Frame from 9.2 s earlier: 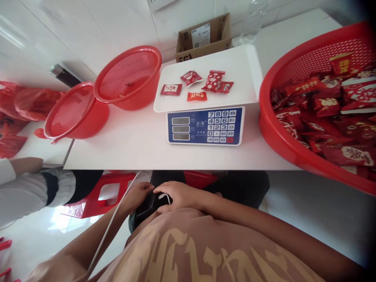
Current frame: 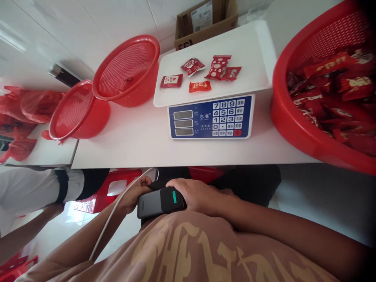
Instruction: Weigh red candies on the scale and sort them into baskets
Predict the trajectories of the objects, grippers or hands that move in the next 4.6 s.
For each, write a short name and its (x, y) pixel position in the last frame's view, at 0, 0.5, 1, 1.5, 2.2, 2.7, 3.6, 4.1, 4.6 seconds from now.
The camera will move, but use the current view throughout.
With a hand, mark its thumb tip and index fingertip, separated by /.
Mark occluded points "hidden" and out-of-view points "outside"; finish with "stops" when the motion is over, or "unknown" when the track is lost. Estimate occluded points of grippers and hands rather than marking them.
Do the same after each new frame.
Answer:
dark gray power bank: (161, 202) (158, 202) (159, 200) (160, 197) (155, 200) (152, 204) (156, 199) (156, 202) (156, 205)
left hand: (153, 191)/(149, 186) (135, 198)/(134, 191) (149, 191)/(144, 189) (149, 191)/(142, 191) (159, 212)/(159, 181) (161, 213)/(154, 194) (164, 201)/(161, 190) unknown
right hand: (178, 220)/(165, 189) (177, 206)/(169, 192) (167, 217)/(163, 188) (161, 215)/(161, 184) (159, 184)/(155, 183) (170, 202)/(166, 202) (166, 200)/(165, 200) (155, 209)/(149, 195) (173, 207)/(168, 209)

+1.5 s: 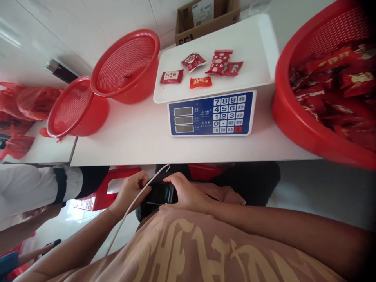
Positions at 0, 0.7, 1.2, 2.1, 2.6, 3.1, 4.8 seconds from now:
dark gray power bank: (160, 194) (155, 197) (151, 201) (155, 196) (156, 199) (156, 202) (159, 194)
left hand: (148, 188)/(141, 188) (158, 209)/(159, 178) (160, 210)/(154, 192) (164, 198)/(161, 187) unknown
right hand: (161, 211)/(160, 182) (158, 182)/(154, 180) (170, 199)/(165, 199) (166, 197)/(164, 197) (155, 206)/(149, 192) (172, 204)/(168, 206) (164, 198)/(160, 188)

